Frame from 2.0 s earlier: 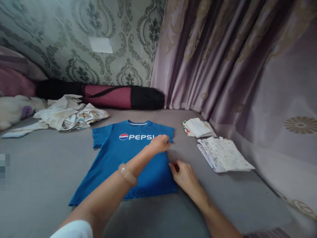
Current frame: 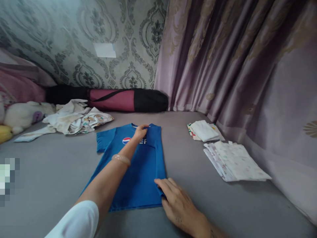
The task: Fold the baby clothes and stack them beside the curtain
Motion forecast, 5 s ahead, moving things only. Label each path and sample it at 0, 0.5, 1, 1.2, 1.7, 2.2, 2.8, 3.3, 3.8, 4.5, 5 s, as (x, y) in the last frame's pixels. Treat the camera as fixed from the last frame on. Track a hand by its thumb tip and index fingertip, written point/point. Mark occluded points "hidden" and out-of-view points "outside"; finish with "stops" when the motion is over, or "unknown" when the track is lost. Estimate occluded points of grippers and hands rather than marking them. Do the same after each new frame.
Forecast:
left hand: (148, 129)/(149, 126) (149, 132)/(147, 125) (145, 138)/(146, 132) (150, 145)/(150, 138) (148, 144)/(146, 136) (148, 144)/(150, 139) (142, 145)/(146, 148) (141, 145)/(144, 147) (139, 145)/(143, 146) (120, 158)/(123, 154) (102, 170)/(104, 166)
right hand: (168, 200)/(153, 183) (169, 197)/(155, 188) (163, 157)/(157, 158) (159, 133)/(156, 132) (151, 127)/(148, 128) (150, 127)/(148, 127) (154, 125)/(152, 121) (147, 132)/(150, 125) (150, 137)/(154, 130) (149, 169)/(153, 153) (147, 193)/(149, 171)

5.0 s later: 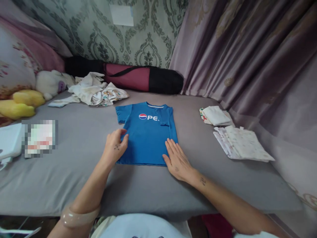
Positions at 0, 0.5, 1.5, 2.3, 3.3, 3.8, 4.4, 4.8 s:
blue Pepsi T-shirt: (147, 135) (147, 135) (150, 132) (156, 135) (156, 134) (156, 133) stops
left hand: (128, 135)/(128, 133) (120, 141)/(118, 142) (122, 141)/(122, 141) (133, 151)/(139, 144) (142, 149)/(146, 149) (138, 150)/(147, 146) (140, 153)/(149, 144) (143, 155)/(149, 144)
right hand: (164, 157)/(165, 142) (146, 129)/(144, 128) (121, 111)/(121, 111) (154, 108)/(152, 107) (156, 112)/(151, 105) (149, 104)/(147, 104) (142, 103)/(138, 103) (143, 108)/(147, 103)

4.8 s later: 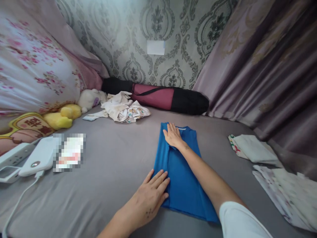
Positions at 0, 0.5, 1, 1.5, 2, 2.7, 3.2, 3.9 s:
left hand: (166, 195)/(173, 179) (162, 181)/(166, 169) (145, 167)/(150, 161) (143, 167)/(148, 161) (141, 166)/(145, 161) (148, 170)/(149, 165) (156, 192)/(154, 181) (147, 201)/(164, 192)
right hand: (165, 130)/(168, 124) (158, 130)/(162, 122) (156, 136)/(160, 128) (151, 157)/(156, 144) (146, 184)/(151, 165) (160, 218)/(155, 190) (216, 205)/(219, 214) (224, 229)/(205, 205)

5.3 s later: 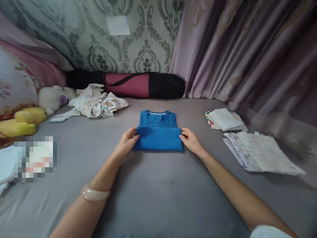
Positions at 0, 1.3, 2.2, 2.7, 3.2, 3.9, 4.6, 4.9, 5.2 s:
blue Pepsi T-shirt: (158, 132) (157, 131) (157, 131) (158, 133) (159, 133) (159, 137) (159, 149) (159, 145) (159, 142)
left hand: (142, 135)/(141, 129) (129, 135)/(132, 131) (135, 133)/(136, 131) (144, 152)/(147, 141) (137, 149)/(147, 144) (138, 153)/(145, 149) (140, 145)/(142, 145) (141, 135)/(139, 132) (140, 136)/(144, 132)
right hand: (180, 136)/(178, 130) (148, 146)/(148, 133) (152, 143)/(149, 133) (177, 154)/(171, 144) (181, 151)/(171, 144) (185, 155)/(175, 150) (183, 147)/(178, 150) (176, 134)/(174, 134) (178, 130)/(175, 130)

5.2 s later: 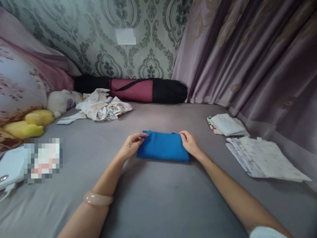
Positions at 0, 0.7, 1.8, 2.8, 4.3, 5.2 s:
blue Pepsi T-shirt: (163, 146) (164, 144) (164, 145) (164, 145) (162, 145) (169, 149)
left hand: (145, 140)/(148, 136) (146, 140)/(147, 135) (133, 140)/(138, 137) (127, 140)/(132, 135) (146, 144)/(142, 147) (155, 145)/(153, 135)
right hand: (182, 134)/(178, 134) (183, 133)/(181, 132) (150, 143)/(153, 132) (132, 148)/(135, 138) (182, 147)/(182, 147) (190, 141)/(188, 141)

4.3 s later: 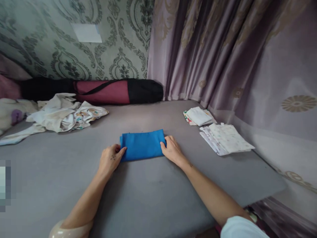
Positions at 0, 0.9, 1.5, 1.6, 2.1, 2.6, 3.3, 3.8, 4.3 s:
blue Pepsi T-shirt: (143, 145) (148, 146) (148, 147) (145, 151) (150, 145) (198, 113) (197, 109) (198, 110) (201, 112)
left hand: (125, 147)/(122, 151) (133, 146)/(131, 136) (140, 151)/(139, 141) (142, 153)/(140, 143) (147, 153)/(143, 140) (134, 145)/(131, 142) (131, 144)/(126, 142) stops
right hand: (162, 142)/(163, 142) (168, 136)/(166, 136) (163, 142)/(159, 132) (150, 158)/(145, 141) (156, 155)/(151, 138) (206, 109)/(202, 109) (203, 105)/(207, 100) (196, 111)/(197, 110) (208, 111)/(211, 113)

